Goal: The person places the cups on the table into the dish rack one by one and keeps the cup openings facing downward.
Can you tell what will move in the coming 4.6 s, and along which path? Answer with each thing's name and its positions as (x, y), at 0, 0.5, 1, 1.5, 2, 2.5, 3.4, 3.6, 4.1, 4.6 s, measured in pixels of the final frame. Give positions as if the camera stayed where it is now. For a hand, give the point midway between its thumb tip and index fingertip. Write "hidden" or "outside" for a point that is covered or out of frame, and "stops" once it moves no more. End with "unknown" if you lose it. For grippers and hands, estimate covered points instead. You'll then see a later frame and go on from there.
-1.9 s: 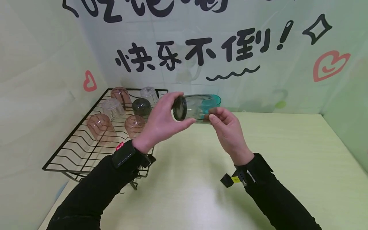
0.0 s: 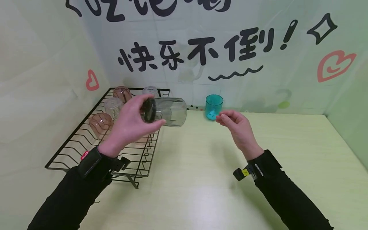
tall smoky gray cup: (165, 111) (155, 112) (148, 113) (136, 114) (127, 115) (116, 116) (105, 132) (104, 139) (98, 145) (95, 148)
left hand: (158, 109) (149, 111) (141, 112) (130, 113) (122, 113) (112, 113) (101, 133) (101, 137) (96, 143) (95, 146)

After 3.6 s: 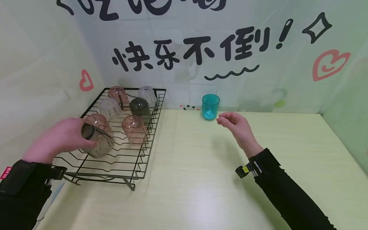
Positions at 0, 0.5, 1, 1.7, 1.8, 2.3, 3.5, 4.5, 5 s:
tall smoky gray cup: (98, 141) (92, 147) (89, 150) (90, 149) (90, 149) (89, 151) (80, 148) stops
left hand: (95, 139) (91, 145) (89, 148) (90, 148) (90, 148) (91, 149) (94, 137) (116, 137) (122, 135)

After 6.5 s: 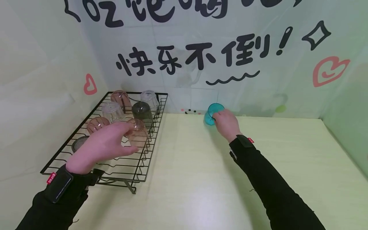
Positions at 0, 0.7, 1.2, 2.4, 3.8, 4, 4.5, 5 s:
teal cup: (214, 114) (216, 116) (216, 117) (202, 119) (190, 120) (191, 119) (190, 117) (187, 115)
left hand: (136, 141) (141, 139) (147, 135) (162, 129) (181, 122) (181, 120) (180, 118) (176, 115)
right hand: (211, 119) (214, 122) (216, 123) (206, 128) (201, 129) (202, 128) stops

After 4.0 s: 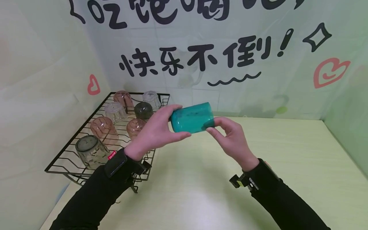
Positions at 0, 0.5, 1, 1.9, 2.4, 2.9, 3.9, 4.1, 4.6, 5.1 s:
teal cup: (193, 119) (192, 117) (189, 115) (162, 115) (146, 121) (136, 125) (128, 142) (129, 146) (131, 154) (132, 154)
left hand: (183, 120) (182, 118) (178, 114) (154, 113) (140, 118) (132, 123) (124, 139) (125, 144) (127, 151) (133, 150)
right hand: (204, 128) (203, 128) (204, 126) (206, 125) (205, 127) (205, 132) (207, 137) stops

